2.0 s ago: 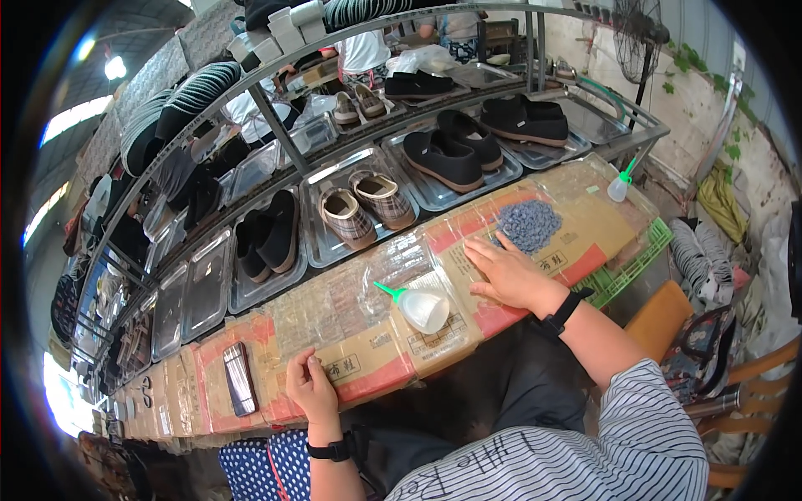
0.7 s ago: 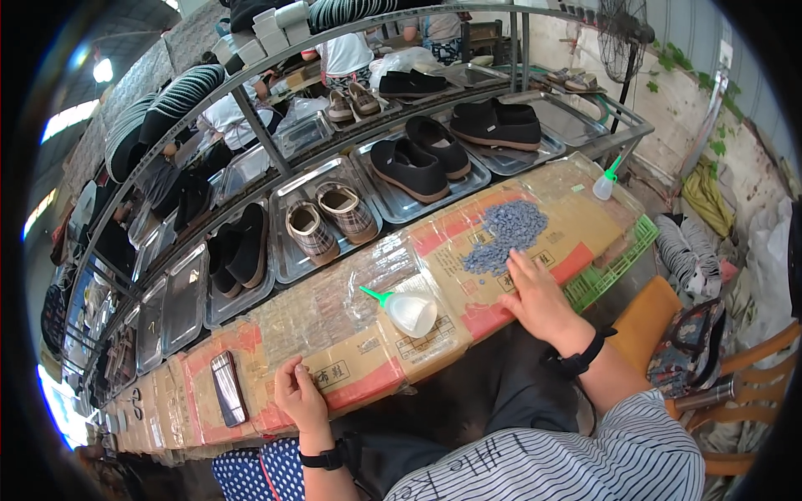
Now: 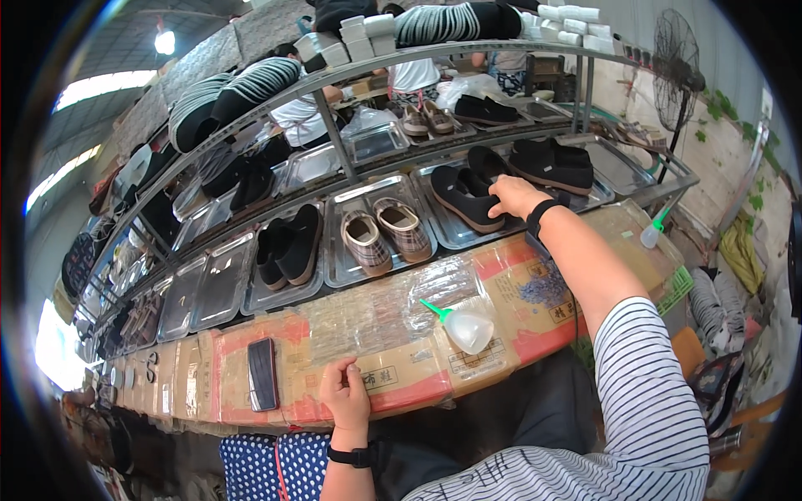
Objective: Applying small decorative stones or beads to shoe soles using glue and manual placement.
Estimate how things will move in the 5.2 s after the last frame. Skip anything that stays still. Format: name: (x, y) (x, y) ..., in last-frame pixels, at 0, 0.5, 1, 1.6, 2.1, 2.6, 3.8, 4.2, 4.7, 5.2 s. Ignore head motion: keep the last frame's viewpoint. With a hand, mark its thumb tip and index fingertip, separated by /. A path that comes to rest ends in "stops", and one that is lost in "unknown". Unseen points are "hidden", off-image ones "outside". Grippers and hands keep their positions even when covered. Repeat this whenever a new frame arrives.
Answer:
pair of black slip-on shoes with brown soles: (474, 190) (421, 201) (365, 382) (325, 408) (330, 418) (334, 425) (337, 420) (341, 418) (352, 418) (353, 418)
clear glue bottle with green nozzle: (466, 328) (466, 328) (466, 328) (464, 325) (451, 392) (444, 398) (413, 441) (413, 424) (452, 346) (452, 346)
left hand: (349, 368)/(352, 362) (347, 367)/(351, 360) (364, 405)/(356, 407) (320, 423)/(338, 401) unknown
right hand: (491, 212)/(494, 195) (449, 137)/(444, 148) (390, 455)/(394, 440) (468, 346)/(478, 302) (456, 419)/(460, 360) (448, 420)/(449, 371) (424, 461)/(405, 419) (423, 443)/(411, 395) (493, 326)/(498, 306) (531, 305)/(532, 300)

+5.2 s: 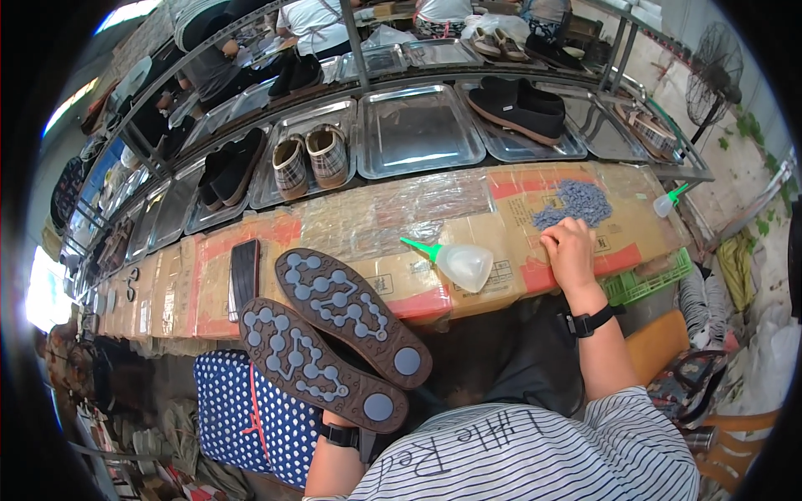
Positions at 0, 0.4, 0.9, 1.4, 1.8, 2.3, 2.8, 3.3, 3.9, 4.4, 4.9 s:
pair of black slip-on shoes with brown soles: (337, 338) (343, 339) (345, 340) (344, 340) (342, 339) (332, 341) (342, 339) (345, 330) (343, 333) (335, 335) (367, 266)
small blue-gray bead: hidden (412, 320) (380, 334) (384, 335) (390, 320) hidden hidden hidden hidden hidden hidden
left hand: (355, 388)/(350, 370) (363, 374)/(353, 356) (364, 378)/(353, 360) (364, 374)/(353, 357) (361, 371)/(353, 354) (349, 384)/(344, 368) (362, 373)/(353, 355) (362, 341)/(351, 324) (343, 337)/(343, 320) (316, 318)/(332, 298) (343, 281)/(341, 278)
right hand: (544, 240)/(546, 235) (423, 322)/(419, 314) (388, 336)/(387, 332) (387, 333)/(391, 328) (431, 325)/(437, 318) (562, 246)/(564, 243) (551, 237)/(551, 237) (361, 382)/(355, 381) (365, 383)/(356, 380) (386, 389)/(363, 385) (573, 242)/(568, 237)

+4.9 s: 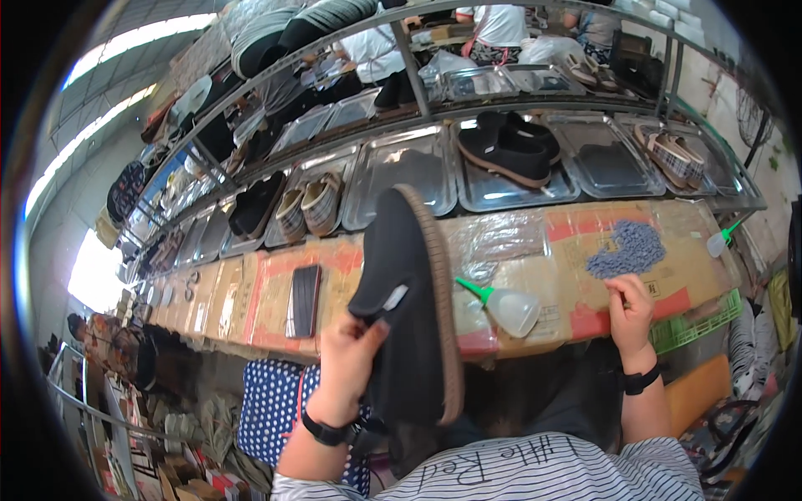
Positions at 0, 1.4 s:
pair of black slip-on shoes with brown soles: (407, 307) (402, 226)
left hand: (383, 320)/(383, 315) (376, 231)/(345, 240)

